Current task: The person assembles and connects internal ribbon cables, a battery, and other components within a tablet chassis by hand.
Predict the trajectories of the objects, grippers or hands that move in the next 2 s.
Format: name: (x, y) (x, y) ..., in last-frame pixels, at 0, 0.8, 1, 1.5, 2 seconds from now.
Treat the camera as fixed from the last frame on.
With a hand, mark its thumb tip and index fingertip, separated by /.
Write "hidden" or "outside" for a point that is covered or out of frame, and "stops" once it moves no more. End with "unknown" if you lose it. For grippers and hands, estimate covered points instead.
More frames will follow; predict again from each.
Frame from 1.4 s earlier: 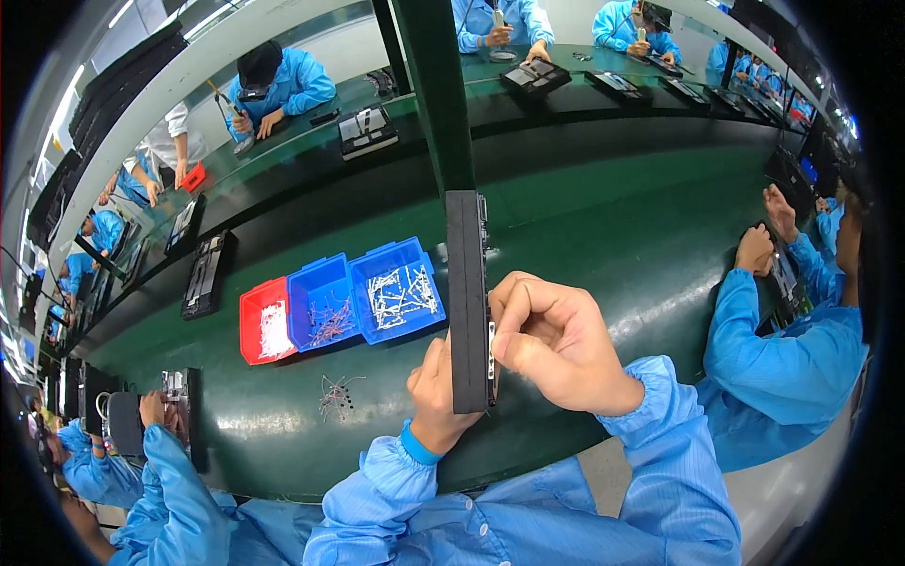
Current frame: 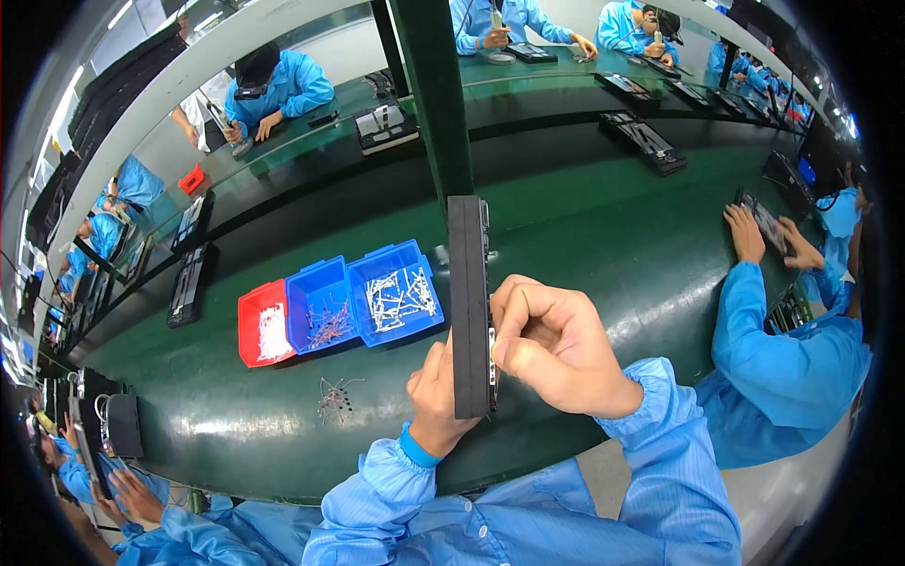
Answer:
left hand: (491, 360)/(474, 332) (484, 358)/(471, 324) (483, 360)/(466, 323) (491, 359)/(465, 316) (493, 355)/(460, 309)
right hand: (497, 355)/(506, 355) (499, 336)/(497, 313) (494, 352)/(494, 307) (495, 368)/(495, 308) (503, 351)/(496, 299)

